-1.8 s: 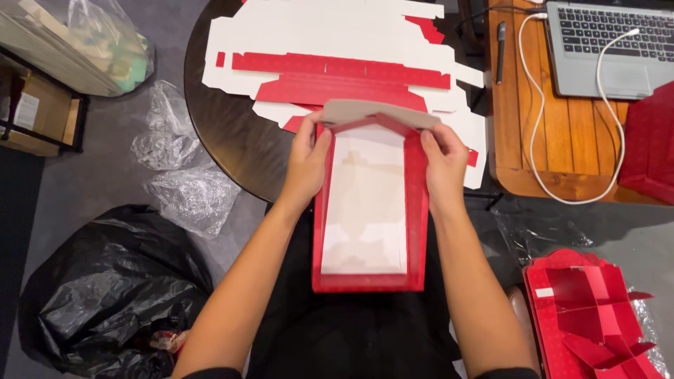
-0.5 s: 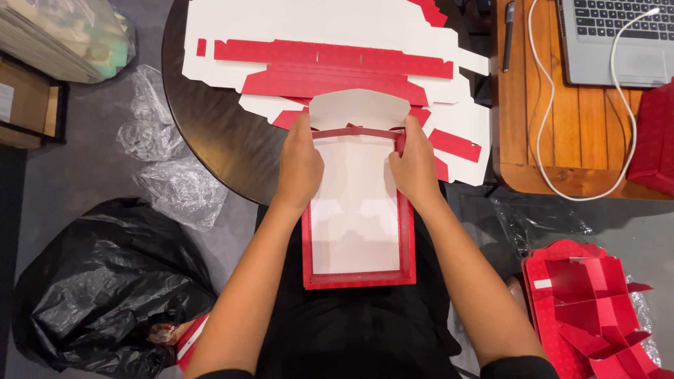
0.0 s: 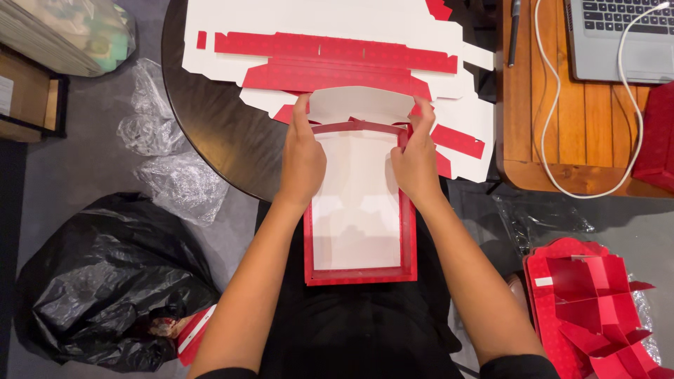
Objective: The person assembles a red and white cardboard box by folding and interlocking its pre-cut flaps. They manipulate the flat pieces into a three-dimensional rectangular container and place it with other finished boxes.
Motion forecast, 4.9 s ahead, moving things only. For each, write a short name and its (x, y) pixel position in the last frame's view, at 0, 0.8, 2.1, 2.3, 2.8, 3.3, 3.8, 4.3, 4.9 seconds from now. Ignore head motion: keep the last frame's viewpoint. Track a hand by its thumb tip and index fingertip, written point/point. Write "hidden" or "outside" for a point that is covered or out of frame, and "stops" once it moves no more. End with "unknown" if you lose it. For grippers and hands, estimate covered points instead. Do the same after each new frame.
left hand: (307, 133)/(310, 79) (344, 121)/(338, 116) (332, 125)/(312, 73) (331, 125)/(308, 72) (331, 109)/(313, 69) (336, 110)/(321, 78) (336, 112)/(316, 81) (334, 134)/(322, 103) (331, 120)/(325, 80)
right hand: (400, 141)/(418, 85) (375, 127)/(381, 118) (386, 134)/(382, 128) (377, 130)/(380, 123) (385, 118)/(420, 77) (380, 116)/(407, 78) (396, 127)/(410, 87) (394, 148)/(412, 88) (395, 142)/(413, 75)

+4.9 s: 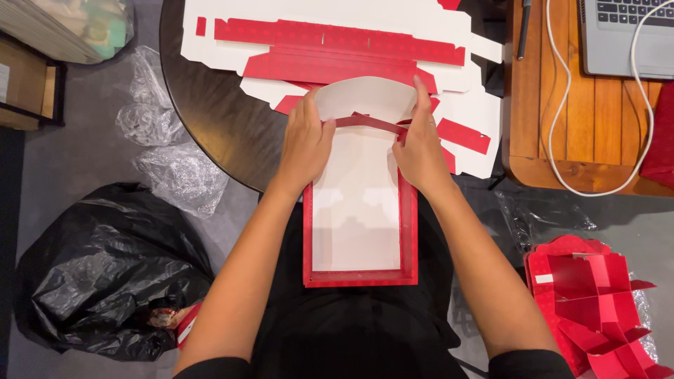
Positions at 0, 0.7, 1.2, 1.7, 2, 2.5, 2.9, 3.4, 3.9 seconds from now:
left hand: (333, 111)/(327, 69) (342, 104)/(315, 54) (342, 109)/(310, 42) (343, 109)/(311, 43) (342, 112)/(311, 46) (351, 124)/(344, 114) (350, 124)/(344, 118) (351, 125)/(353, 103) (347, 122)/(356, 113)
right hand: (398, 135)/(418, 66) (397, 132)/(374, 108) (378, 112)/(377, 107) (378, 115)/(376, 111) (377, 116)/(377, 113) (371, 115)/(375, 114) (370, 119)/(373, 118) (365, 128)/(375, 123) (382, 120)/(403, 83)

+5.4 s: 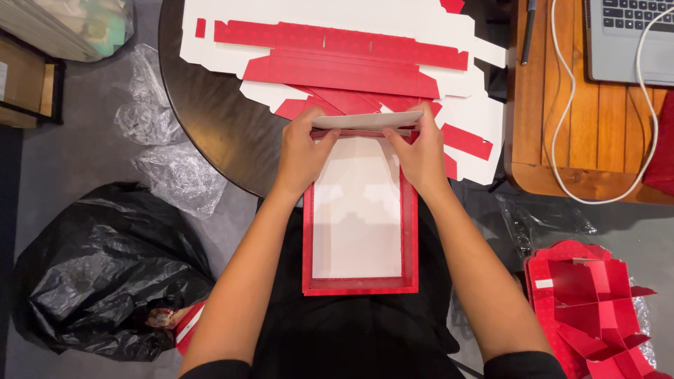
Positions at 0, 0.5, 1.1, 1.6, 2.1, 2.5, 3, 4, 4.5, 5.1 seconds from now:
red and white cardboard box: (360, 207) (360, 211) (358, 216) (360, 217) (361, 218) stops
left hand: (344, 119)/(334, 114) (322, 140)/(342, 119) (328, 172)/(338, 135) (353, 147)/(347, 125) (347, 139)/(340, 134) (355, 153)/(346, 136) (363, 170)/(353, 131) (356, 148)/(351, 142) (347, 139)/(358, 127) (331, 137)/(337, 131)
right hand: (380, 123)/(400, 111) (398, 136)/(395, 121) (397, 172)/(391, 142) (371, 153)/(376, 130) (370, 150)/(375, 133) (364, 154)/(369, 126) (362, 170)/(367, 128) (360, 155)/(366, 137) (373, 143)/(371, 138) (401, 142)/(392, 135)

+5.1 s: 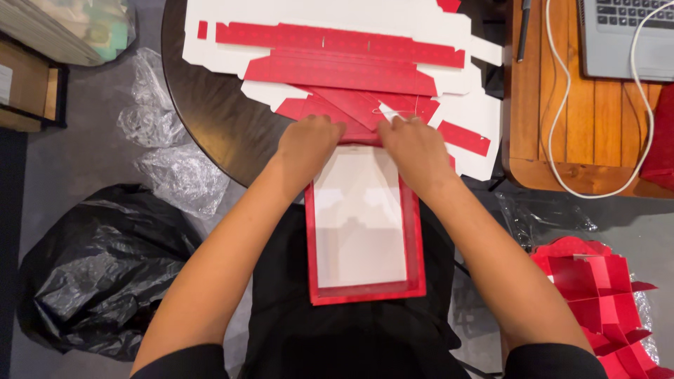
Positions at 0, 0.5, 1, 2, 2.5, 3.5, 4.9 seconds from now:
red and white cardboard box: (364, 218) (363, 218) (379, 212) (407, 265) (387, 285) (362, 264) (403, 232)
left hand: (330, 136)/(337, 130) (311, 147)/(318, 131) (324, 202)/(322, 147) (412, 300)/(418, 228) (403, 287)/(401, 224) (329, 217)/(317, 197) (342, 198)/(350, 159)
right hand: (399, 141)/(391, 134) (400, 143)/(391, 132) (441, 194)/(454, 176) (448, 222)/(505, 195) (420, 217)/(446, 214) (408, 187)/(403, 173) (376, 195)/(373, 168)

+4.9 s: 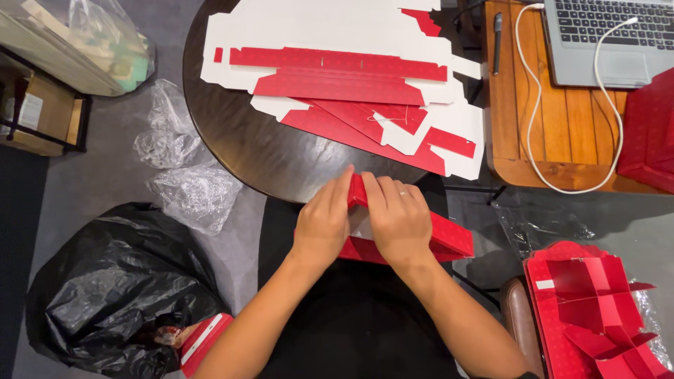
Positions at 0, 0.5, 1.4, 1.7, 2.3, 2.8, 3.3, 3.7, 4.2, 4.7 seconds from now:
red and white cardboard box: (398, 230) (393, 262) (408, 236) (414, 236) (432, 244) (421, 246) (418, 242) (410, 238) (409, 239) (403, 242)
left hand: (342, 201)/(348, 164) (332, 210)/(351, 160) (334, 205)/(343, 164) (340, 207)/(351, 168) (361, 217)/(375, 178) (355, 207)/(367, 175) (363, 211)/(368, 178) (360, 212)/(368, 179) (354, 210)/(361, 176) (350, 211)/(356, 179)
right hand: (372, 196)/(368, 170) (366, 203)/(361, 180) (466, 233)/(459, 203) (456, 225)/(448, 195) (396, 224)/(382, 197) (384, 222)/(371, 197) (380, 219)/(382, 210) (389, 215)/(394, 231) (374, 216)/(367, 198) (383, 211)/(365, 198)

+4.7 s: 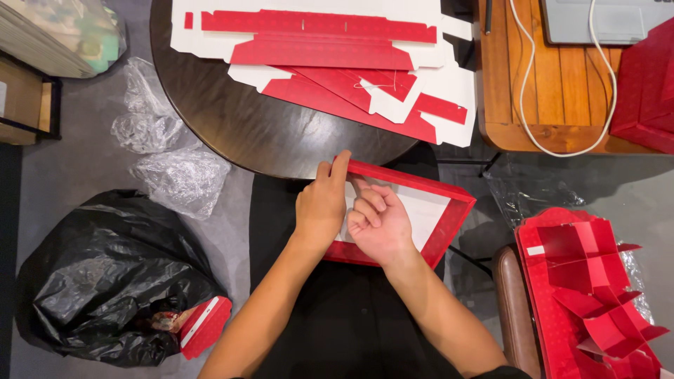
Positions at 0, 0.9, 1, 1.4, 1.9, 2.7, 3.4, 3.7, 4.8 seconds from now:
red and white cardboard box: (395, 216) (407, 190) (403, 165) (430, 147) (447, 167) (438, 164) (435, 174) (441, 176) (428, 158)
left hand: (339, 187)/(344, 153) (329, 148)/(329, 96) (311, 135)/(303, 76) (352, 193)/(333, 145) (347, 199)/(343, 165) (348, 173)/(350, 146) (343, 178)/(344, 155) (342, 180)/(344, 158) (335, 210)/(330, 171)
right hand: (373, 185)/(354, 172) (352, 196)/(342, 169) (346, 228)/(341, 187) (375, 209)/(361, 187) (354, 231)/(361, 191) (353, 197)/(356, 167) (349, 196)/(352, 175) (352, 199)/(354, 181) (362, 234)/(358, 215)

